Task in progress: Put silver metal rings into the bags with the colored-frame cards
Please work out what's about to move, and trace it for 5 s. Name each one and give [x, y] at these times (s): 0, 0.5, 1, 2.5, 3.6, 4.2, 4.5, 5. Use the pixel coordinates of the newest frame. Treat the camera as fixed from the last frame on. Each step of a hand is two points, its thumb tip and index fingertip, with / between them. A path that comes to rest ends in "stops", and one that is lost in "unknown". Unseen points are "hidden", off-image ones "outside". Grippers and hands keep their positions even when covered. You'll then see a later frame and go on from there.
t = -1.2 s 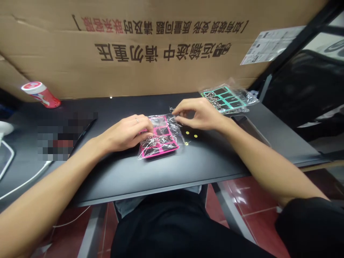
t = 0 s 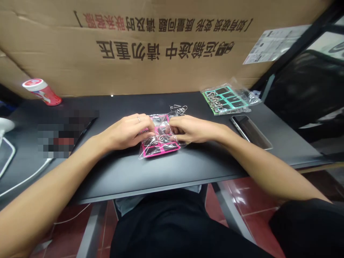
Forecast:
heart-shaped silver metal ring: hidden hidden hidden hidden hidden hidden [172, 121] [180, 116]
right hand: [171, 139]/[170, 137] [179, 141]/[176, 139] [181, 135]/[178, 135] [173, 136]/[165, 136] [178, 116]/[176, 115] [171, 133]/[168, 135] [177, 124]/[174, 124] [183, 108]/[178, 103]

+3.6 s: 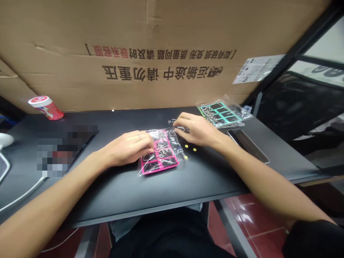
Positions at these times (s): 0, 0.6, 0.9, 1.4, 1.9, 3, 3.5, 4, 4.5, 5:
heart-shaped silver metal ring: hidden hidden [171, 136] [179, 131] [187, 128] [190, 129] stops
right hand: [177, 131]/[175, 130] [171, 148]/[168, 149] [176, 139]/[173, 138] [181, 123]/[177, 119] [188, 118]/[180, 119] [166, 154]/[164, 154] [172, 141]/[172, 143] [174, 153]/[171, 148] [178, 142]/[181, 143] [163, 161]/[153, 156]

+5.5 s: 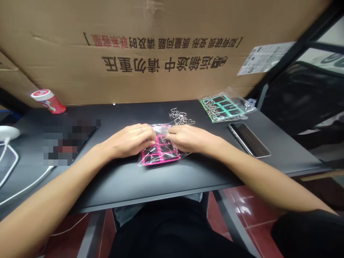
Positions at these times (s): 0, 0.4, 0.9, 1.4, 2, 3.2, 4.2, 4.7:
right hand: [171, 141]/[169, 144] [173, 147]/[171, 148] [179, 146]/[179, 145] [174, 138]/[173, 139] [160, 151]/[152, 151] [174, 138]/[168, 142] [183, 114]/[178, 115] [184, 116]/[178, 116]

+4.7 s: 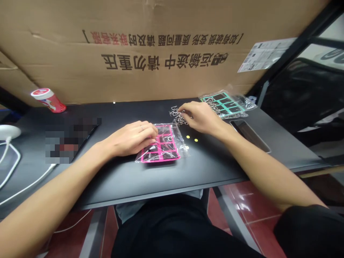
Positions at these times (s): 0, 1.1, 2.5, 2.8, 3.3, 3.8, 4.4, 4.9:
right hand: [183, 114]/[178, 113] [180, 129]/[175, 134] [169, 142]/[163, 145] [171, 139]/[172, 142] [174, 131]/[175, 133] stops

